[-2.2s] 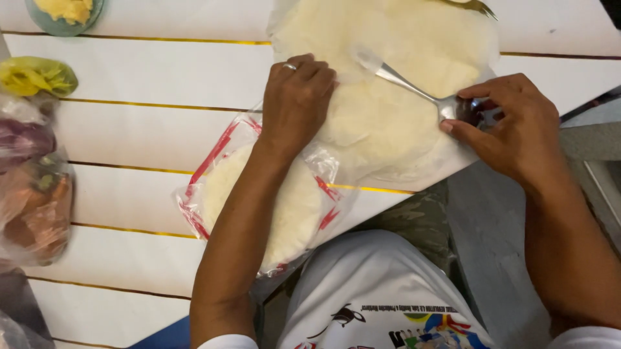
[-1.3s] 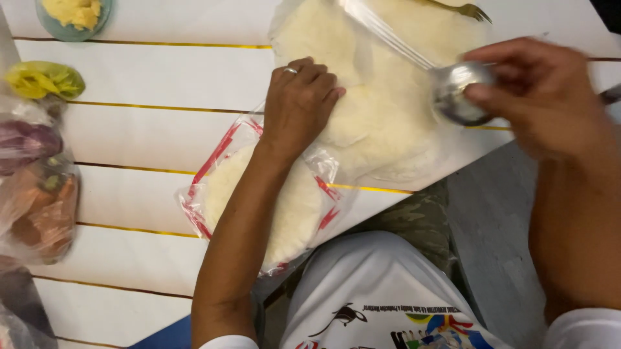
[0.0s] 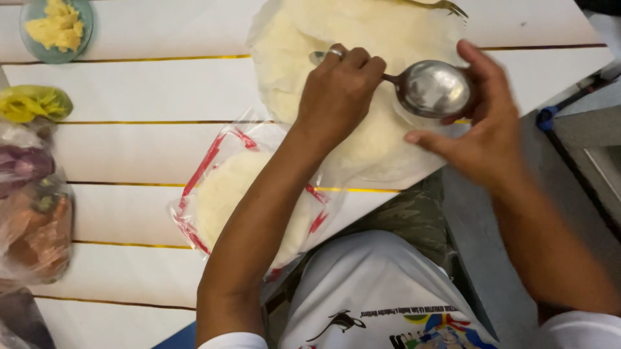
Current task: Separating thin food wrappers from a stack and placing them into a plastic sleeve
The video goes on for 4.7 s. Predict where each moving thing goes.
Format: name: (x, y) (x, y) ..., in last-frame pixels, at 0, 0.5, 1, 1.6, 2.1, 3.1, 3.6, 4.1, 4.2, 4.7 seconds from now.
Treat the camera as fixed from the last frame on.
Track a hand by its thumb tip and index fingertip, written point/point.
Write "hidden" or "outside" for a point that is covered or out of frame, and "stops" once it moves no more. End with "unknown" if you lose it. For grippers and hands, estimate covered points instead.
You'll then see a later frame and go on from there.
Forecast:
silver metal spoon: (398, 81) (395, 84) (397, 93) (398, 92) (398, 92) (382, 82) (412, 100) stops
gold fork: (429, 5) (429, 5) (429, 5) (429, 5) (429, 5) (429, 5) outside outside outside (361, 15)
left hand: (368, 71)/(368, 75) (380, 78)/(367, 76) (368, 92)/(384, 83) (304, 61)/(319, 52) (328, 37)/outside (353, 48)/(346, 13) (347, 55)/(344, 33) (349, 55)/(348, 22) (348, 55)/(348, 22) (335, 49)/(325, 32)
right hand: (407, 141)/(461, 47) (445, 108)/(491, 65) (474, 106)/(512, 69) (461, 105)/(493, 75) (473, 81)/(489, 63) (386, 84)/(387, 77) (415, 31)/(408, 2) outside outside (388, 13)/(380, 10)

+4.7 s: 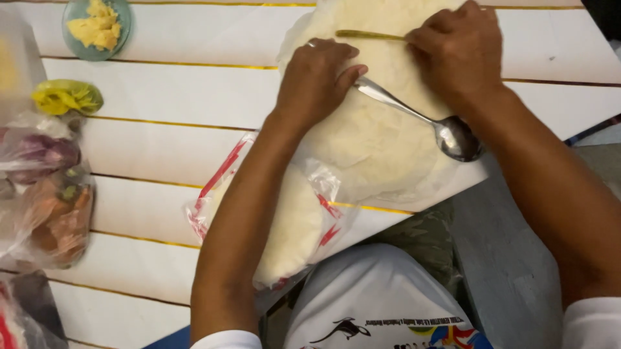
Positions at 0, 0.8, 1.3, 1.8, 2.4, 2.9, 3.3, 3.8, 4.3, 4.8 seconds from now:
stack of round wrappers on red-printed plastic: (274, 223) (274, 223) (258, 222) (258, 224) (253, 225) (254, 222) stops
left hand: (362, 69)/(354, 52) (249, 275)/(224, 243) (274, 284)/(263, 269) (274, 287)/(266, 276) (259, 285)/(260, 283) (274, 279)/(261, 271) (266, 280)/(249, 262) (258, 274)/(247, 259) (269, 268)/(261, 253) (267, 267)/(263, 251)
right hand: (418, 37)/(409, 34) (346, 239)/(347, 231) (300, 256)/(299, 239) (297, 248)/(296, 250) (301, 274)/(302, 255) (292, 266)/(305, 246) (290, 256)/(305, 239) (289, 259)/(304, 239) (290, 258)/(304, 242) (287, 264)/(303, 244)

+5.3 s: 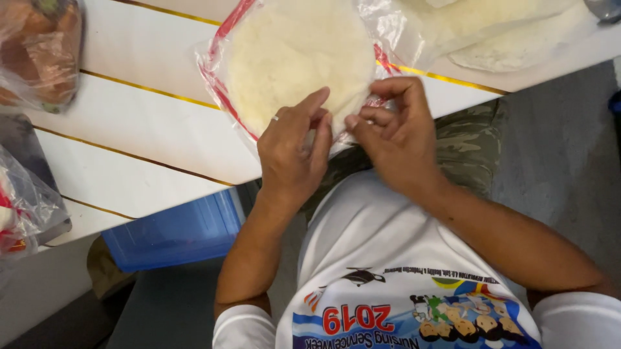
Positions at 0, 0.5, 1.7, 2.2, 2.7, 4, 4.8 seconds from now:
stack of round wrappers on red-printed plastic: (301, 68) (295, 67) (291, 71) (293, 67) (294, 66) (289, 73) (291, 81)
single thin translucent wrapper: (303, 66) (296, 65) (289, 70) (294, 66) (293, 63) (287, 68) (284, 67)
left hand: (326, 114)/(323, 91) (312, 110)/(310, 89) (325, 130)/(312, 100) (327, 114)/(321, 85) (322, 102)/(328, 76) (322, 113)/(311, 117) (298, 103)/(294, 115)
right hand: (349, 119)/(375, 93) (345, 117)/(369, 92) (345, 110)/(374, 81) (351, 112)/(373, 81) (357, 94)/(378, 72) (333, 106)/(370, 60) (330, 107)/(367, 61)

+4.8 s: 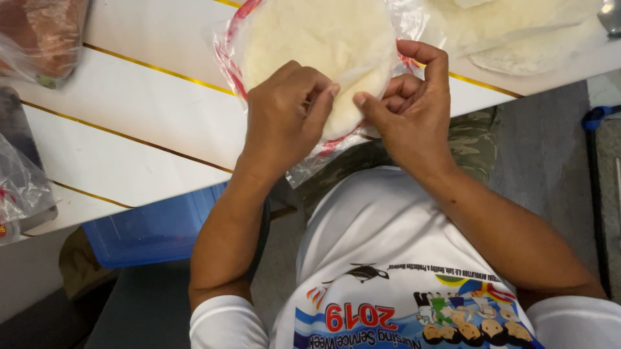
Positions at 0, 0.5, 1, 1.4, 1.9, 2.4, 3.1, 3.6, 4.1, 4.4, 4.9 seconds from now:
stack of round wrappers on red-printed plastic: (320, 66) (320, 65) (323, 70) (322, 70) (325, 69) (326, 70) (328, 80) (331, 79) (328, 87) (333, 87) (335, 87)
left hand: (330, 87)/(325, 99) (327, 86)/(322, 98) (320, 78)/(313, 93) (318, 78)/(312, 92) (331, 80)/(322, 90) (320, 75)/(304, 95) (315, 71)/(295, 92) (316, 70)/(293, 90) (321, 78)/(307, 93) (334, 80)/(321, 85) (324, 71)/(307, 82)
right hand: (358, 95)/(399, 51) (355, 85)/(391, 43) (355, 85)/(390, 49) (353, 85)/(383, 53) (353, 77)/(370, 61) (356, 81)/(376, 74) (353, 73)/(379, 60) (359, 77)/(381, 57) (375, 79)/(407, 39) (348, 104)/(355, 97) (344, 111)/(348, 91)

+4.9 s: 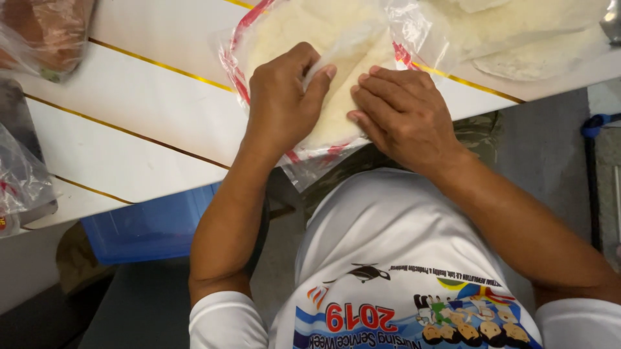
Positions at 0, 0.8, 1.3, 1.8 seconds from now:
stack of round wrappers on red-printed plastic: (340, 85) (339, 84) (338, 85) (331, 96)
single thin translucent wrapper: (325, 41) (326, 40) (323, 41) (318, 51)
left hand: (330, 69)/(313, 79) (327, 70)/(305, 85) (321, 66)/(299, 84) (326, 86)/(309, 96)
right hand: (348, 110)/(353, 89) (345, 108)/(352, 80) (343, 107)/(356, 76) (338, 112)/(342, 88)

